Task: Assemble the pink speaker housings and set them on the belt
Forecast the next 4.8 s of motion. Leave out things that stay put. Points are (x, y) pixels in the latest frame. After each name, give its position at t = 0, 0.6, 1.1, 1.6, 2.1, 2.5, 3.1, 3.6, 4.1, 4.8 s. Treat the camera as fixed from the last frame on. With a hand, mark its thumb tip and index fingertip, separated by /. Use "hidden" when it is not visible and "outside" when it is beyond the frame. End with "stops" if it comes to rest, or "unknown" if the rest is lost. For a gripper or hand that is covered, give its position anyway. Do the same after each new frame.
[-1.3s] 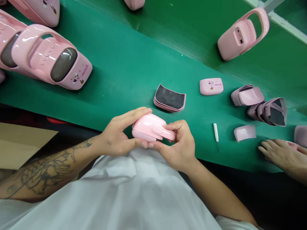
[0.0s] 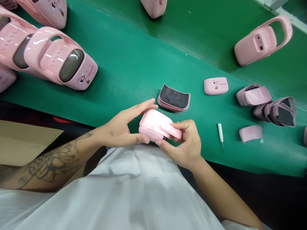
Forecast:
pink speaker housing with handle: (158, 127) (157, 130) (154, 133) (155, 129) (153, 131) (152, 135) (150, 144) (159, 127) (179, 50) (170, 65)
left hand: (150, 145)/(157, 104) (153, 148)/(158, 115) (148, 150)/(154, 117) (150, 147)/(150, 108) (150, 145)/(149, 117) (137, 110)/(151, 116) (134, 114)/(154, 124) (159, 142)/(158, 105) (184, 58)/(157, 24) (179, 82)/(165, 29)
right hand: (155, 141)/(171, 128) (153, 142)/(169, 133) (151, 144)/(165, 135) (152, 145)/(167, 130) (148, 144)/(168, 134) (148, 143)/(165, 136) (144, 152)/(159, 147) (163, 135)/(167, 123) (178, 86)/(215, 57) (169, 92)/(190, 62)

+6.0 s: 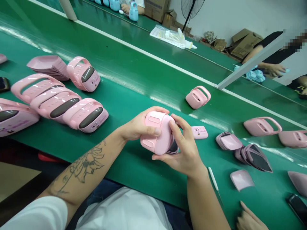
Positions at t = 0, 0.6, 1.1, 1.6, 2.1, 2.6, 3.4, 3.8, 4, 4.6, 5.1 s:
pink speaker housing with handle: (156, 132) (159, 133) (158, 134) (157, 133) (157, 132) (157, 132) (157, 130) (157, 132) (157, 129) (159, 125) (161, 128)
left hand: (163, 133)/(168, 114) (162, 141)/(168, 114) (161, 143)/(168, 116) (163, 137)/(167, 116) (165, 133)/(166, 115) (166, 133)/(166, 114) (166, 140)/(168, 113) (166, 142)/(170, 116) (165, 144)/(170, 113) (167, 142)/(170, 109) (167, 154)/(175, 113)
right hand: (151, 159)/(171, 118) (154, 155)/(169, 122) (153, 153)/(166, 124) (150, 161)/(170, 119) (153, 150)/(168, 119) (154, 152)/(169, 118) (151, 155)/(169, 122) (153, 153)/(168, 125) (153, 151)/(170, 123) (155, 147)/(170, 123) (173, 138)/(174, 132)

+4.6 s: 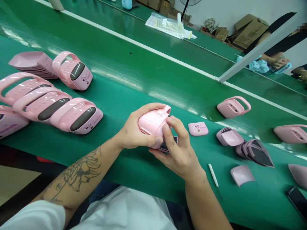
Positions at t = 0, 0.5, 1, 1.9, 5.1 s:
pink speaker housing with handle: (154, 126) (157, 129) (160, 136) (154, 124) (150, 140)
left hand: (163, 144)/(166, 107) (163, 158)/(171, 112) (164, 165)/(178, 124) (147, 103)/(162, 111) (113, 113)/(143, 120)
right hand: (152, 148)/(165, 124) (170, 140)/(171, 132) (161, 144)/(176, 139) (159, 142)/(167, 121) (185, 152)/(162, 123)

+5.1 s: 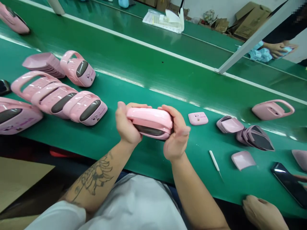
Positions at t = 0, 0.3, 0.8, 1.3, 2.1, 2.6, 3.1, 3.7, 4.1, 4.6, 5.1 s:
pink speaker housing with handle: (150, 123) (146, 135) (146, 154) (147, 158) (146, 157) (144, 154) (147, 157) (149, 158) (146, 150) (142, 159) (134, 146)
left hand: (116, 99)/(143, 107) (116, 111)/(136, 120) (149, 169)/(148, 137) (153, 169)/(151, 148) (153, 169)/(149, 143) unknown
right hand: (180, 128)/(161, 108) (147, 153)/(161, 122) (147, 172)/(153, 140) (150, 169)/(154, 139) (154, 173)/(158, 142) (148, 172)/(154, 140) (152, 170)/(161, 143) (156, 168)/(158, 144) (151, 164)/(155, 151) (149, 173)/(154, 157) unknown

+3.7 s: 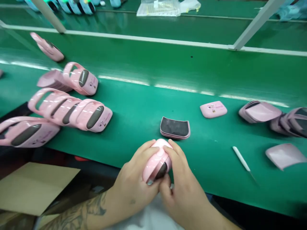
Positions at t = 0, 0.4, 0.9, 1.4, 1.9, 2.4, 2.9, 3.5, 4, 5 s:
pink speaker housing with handle: (157, 162) (153, 153) (150, 163) (138, 151) (140, 160) (144, 156) (143, 155) (142, 150) (139, 157) (146, 171)
left hand: (155, 168)/(158, 150) (159, 166)/(152, 137) (149, 165)/(145, 157) (140, 145)/(143, 142) (146, 144)/(146, 146) (152, 137)/(150, 142) (151, 137)/(148, 142) (147, 130)/(147, 136) (131, 158)/(130, 137) (151, 191)/(147, 161)
right hand: (167, 172)/(165, 146) (160, 169)/(162, 154) (160, 177)/(163, 160) unknown

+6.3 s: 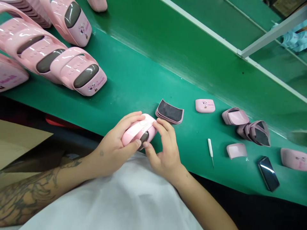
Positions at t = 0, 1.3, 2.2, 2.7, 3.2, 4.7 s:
pink speaker housing with handle: (140, 132) (145, 132) (129, 125) (129, 127) (130, 127) (134, 126)
thin white-handled screwdriver: (211, 150) (211, 150) (216, 145) (160, 167) (160, 167) (164, 162)
left hand: (141, 137)/(144, 117) (152, 139)/(154, 123) (128, 106)/(127, 104) (128, 106)/(130, 108) (130, 107)/(130, 109) (133, 105)/(136, 107)
right hand: (146, 144)/(153, 124) (153, 138)/(156, 136) (210, 144)/(211, 143) (155, 169)/(148, 164) (155, 167)/(149, 164) (158, 162)/(153, 159)

